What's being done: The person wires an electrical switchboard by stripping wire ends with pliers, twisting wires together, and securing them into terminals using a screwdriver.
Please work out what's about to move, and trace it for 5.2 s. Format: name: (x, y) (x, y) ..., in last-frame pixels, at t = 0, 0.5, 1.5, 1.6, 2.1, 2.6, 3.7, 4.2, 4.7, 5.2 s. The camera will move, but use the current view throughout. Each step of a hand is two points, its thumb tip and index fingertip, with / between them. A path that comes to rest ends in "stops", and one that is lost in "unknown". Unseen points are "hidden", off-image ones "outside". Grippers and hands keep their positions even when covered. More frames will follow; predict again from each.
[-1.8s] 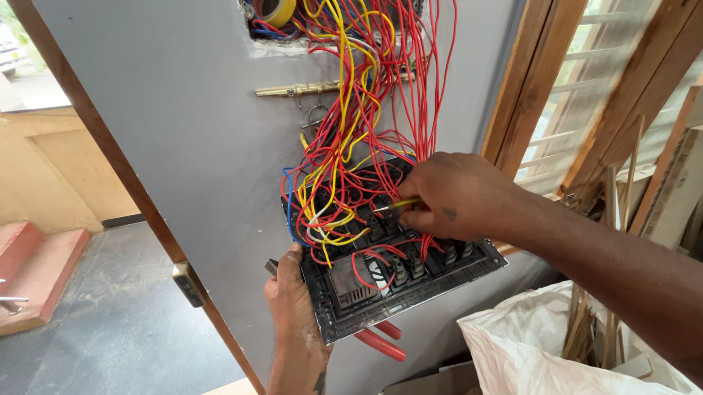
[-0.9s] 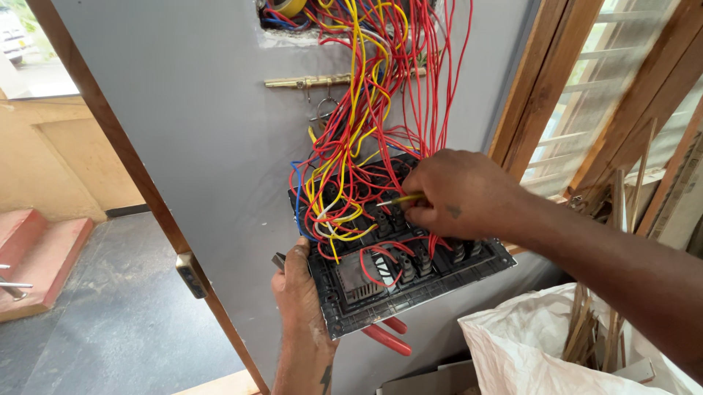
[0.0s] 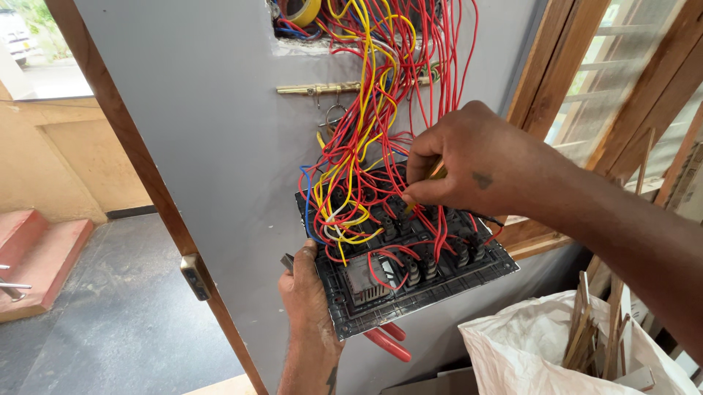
yellow screwdriver: (431, 179) (432, 173) (420, 177) (420, 195) (413, 206) hidden (413, 211) stops
red-handled pliers: (373, 335) (373, 337) (375, 339) (374, 338) (376, 335) (379, 338) (379, 339) (291, 267) stops
right hand: (406, 198)/(419, 183) (415, 208)/(419, 191) (404, 215)/(414, 187) (423, 232)/(412, 195) (394, 209)/(408, 178) (422, 217)/(432, 186) (415, 227)/(408, 196) (406, 221)/(422, 198) (425, 222)/(439, 195) (421, 227)/(417, 200)

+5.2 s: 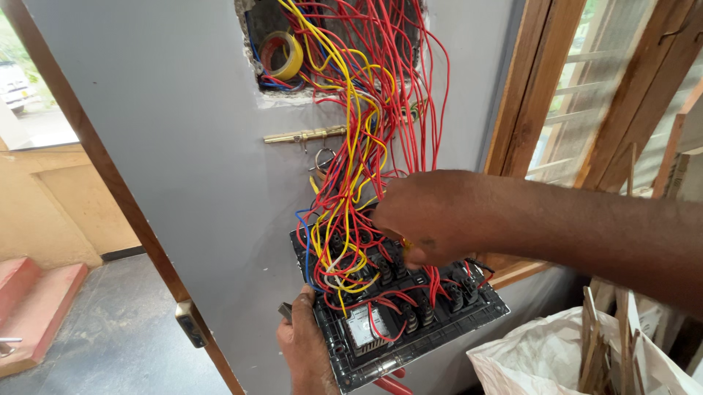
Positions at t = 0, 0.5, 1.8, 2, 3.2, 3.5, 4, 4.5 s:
yellow screwdriver: (404, 244) hidden hidden hidden hidden (419, 224) (436, 240) (436, 236)
left hand: (305, 289)/(325, 299) (303, 293)/(325, 297) (295, 300)/(306, 293) (295, 300)/(306, 292) (295, 293)/(310, 288) (295, 293)/(309, 289) (296, 298)/(313, 300) (301, 293)/(319, 297)
right hand: (413, 265)/(406, 237) (405, 265)/(409, 240) (403, 249)/(401, 246) (408, 261)/(406, 248) (421, 261)/(412, 245) (437, 239)/(429, 213) (439, 263)/(454, 250) (437, 247)/(441, 239)

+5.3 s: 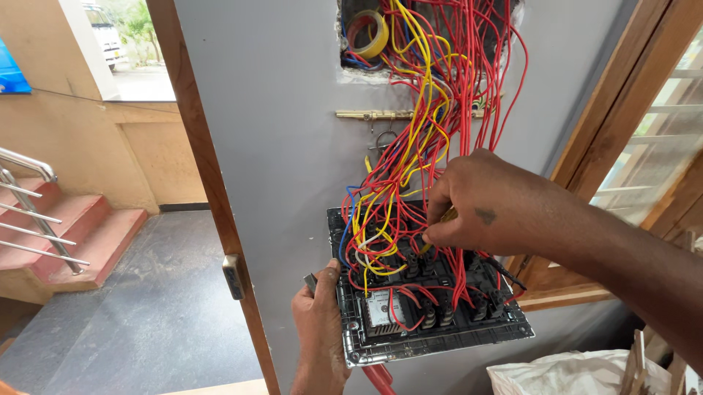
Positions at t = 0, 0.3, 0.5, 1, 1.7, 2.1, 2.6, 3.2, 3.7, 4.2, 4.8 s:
yellow screwdriver: (442, 225) (420, 243) (427, 228) (408, 236) (414, 238) (418, 240) hidden hidden hidden (423, 249) (422, 251)
right hand: (429, 241)/(436, 226) (412, 262)/(414, 248) (425, 239)/(411, 225) (415, 254)/(433, 240) (422, 254)/(430, 244) (420, 259)/(419, 253) (423, 258)/(452, 238) (444, 248)/(460, 244) (439, 246)/(444, 242) (430, 247)/(459, 242) (431, 260)/(432, 250)

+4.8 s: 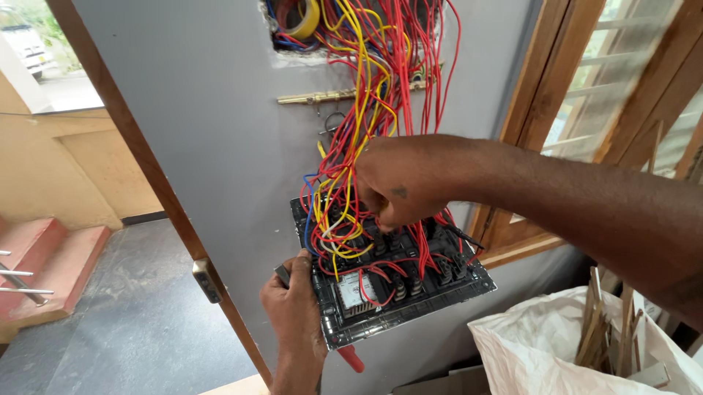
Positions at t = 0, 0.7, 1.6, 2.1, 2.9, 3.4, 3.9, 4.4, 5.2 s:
black switchboard panel: (387, 266) (389, 266) (390, 266) (390, 265) (382, 259) (382, 258) (404, 260) stops
yellow screwdriver: (382, 225) (381, 227) hidden hidden (351, 239) (387, 266) (404, 220) (423, 174) (414, 117)
red-handled pliers: (285, 275) (286, 276) (291, 275) (290, 276) (290, 276) (288, 275) (310, 324) (353, 313) (319, 164)
yellow and red wire bunch: hidden hidden hidden hidden (350, 190) (339, 232) (349, 263) (389, 228) (423, 201)
left hand: (302, 255)/(317, 260) (304, 254)/(320, 262) (307, 254)/(323, 264) (307, 254)/(322, 264) (305, 257)/(322, 266) (307, 252)/(314, 271) (359, 310)/(356, 329) (403, 299)/(396, 331) (342, 22)/(339, 61)
right hand: (390, 232)/(390, 222) (391, 216)/(407, 209) (386, 227)/(396, 216) (391, 235)/(398, 219) (365, 253)/(376, 249) (372, 304)/(383, 289) outside (386, 188)/(379, 217) (373, 123)/(369, 147)

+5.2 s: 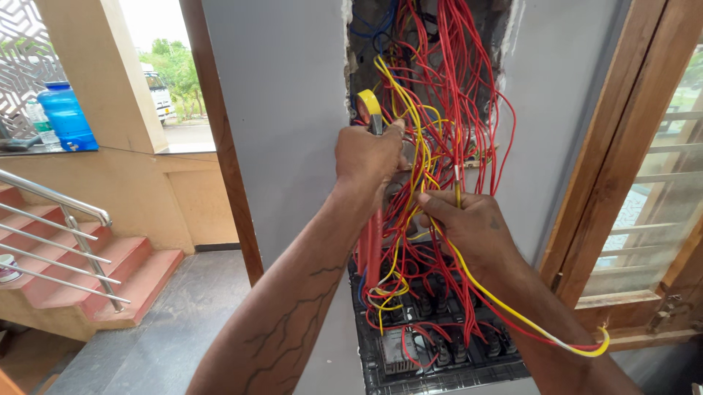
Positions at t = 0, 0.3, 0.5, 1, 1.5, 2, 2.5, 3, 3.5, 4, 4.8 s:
yellow screwdriver: (458, 195) (454, 195) (455, 197) (526, 301) (445, 112) (457, 62) (472, 5) (431, 103) (468, 157) (443, 146) (400, 129)
red-handled pliers: (373, 225) (379, 224) (381, 217) (359, 192) (368, 159) (362, 164) (354, 180) (360, 209) (357, 221) (357, 256) (313, 249)
yellow and red wire bunch: (461, 269) (462, 269) (465, 271) (396, 134) (406, 93) (433, 77) (409, 53) (395, 98) (397, 165) (354, 188) (332, 142)
left hand: (404, 120)/(399, 146) (408, 124)/(388, 142) (411, 124)/(399, 138) (367, 102)/(370, 121) (388, 68)/(397, 82) (401, 70)/(400, 86) (366, 88)/(381, 92) (383, 110)/(397, 147) (331, 149)/(341, 152) (357, 161)/(357, 182) (278, 147)/(317, 145)
right hand: (422, 196)/(417, 215) (421, 199)/(415, 207) (422, 198)/(415, 209) (481, 308)/(474, 302) (421, 132)/(419, 117) (434, 13)/(436, 26) (437, 31)/(436, 43) (404, 123)/(406, 140) (446, 177)/(449, 163) (391, 172)/(387, 170) (373, 146)/(375, 154)

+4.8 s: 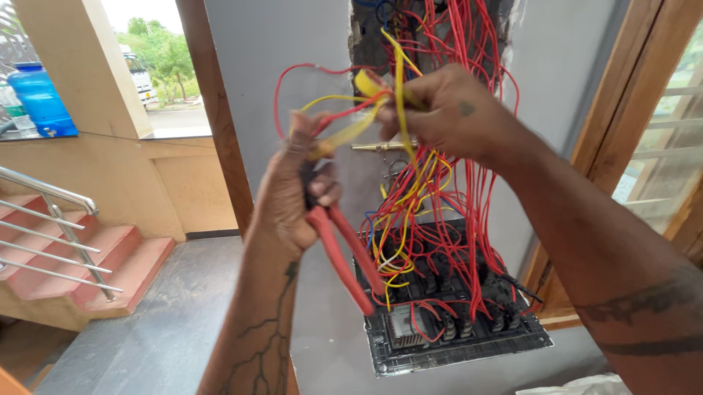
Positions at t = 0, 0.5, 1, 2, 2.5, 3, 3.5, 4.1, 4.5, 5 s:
yellow screwdriver: (413, 101) (415, 134) (436, 173) (435, 120) (434, 104) (379, 25) (392, 85) (371, 63) (451, 124) (483, 303)
red-handled pliers: (326, 225) (357, 235) (318, 266) (383, 366) (443, 329) (443, 342) (448, 342) (485, 341) (428, 368) (344, 377)
yellow tape roll: (372, 84) (372, 84) (372, 84) (337, 142) (388, 65) (373, 56) (389, 80) (379, 89) (372, 96) (372, 96)
yellow and red wire bunch: (343, 115) (329, 124) (308, 123) (398, 234) (433, 220) (430, 228) (435, 220) (457, 221) (420, 240) (458, 226)
left hand: (290, 120)/(326, 119) (362, 126)/(373, 123) (290, 133)/(323, 171) (406, 278)/(424, 307) (472, 314)/(486, 349) (468, 325)/(481, 352) (474, 327)/(483, 352) (512, 327)/(517, 343) (460, 341)/(479, 376) (376, 328)/(366, 312)
right hand: (385, 119)/(386, 128) (385, 164)/(392, 164) (393, 202)/(381, 189) (337, 156)/(345, 141) (395, 66)/(406, 73) (384, 46)/(390, 31) (392, 101)/(394, 99) (364, 87)/(371, 70) (407, 143)/(422, 138) (473, 308)/(452, 263)

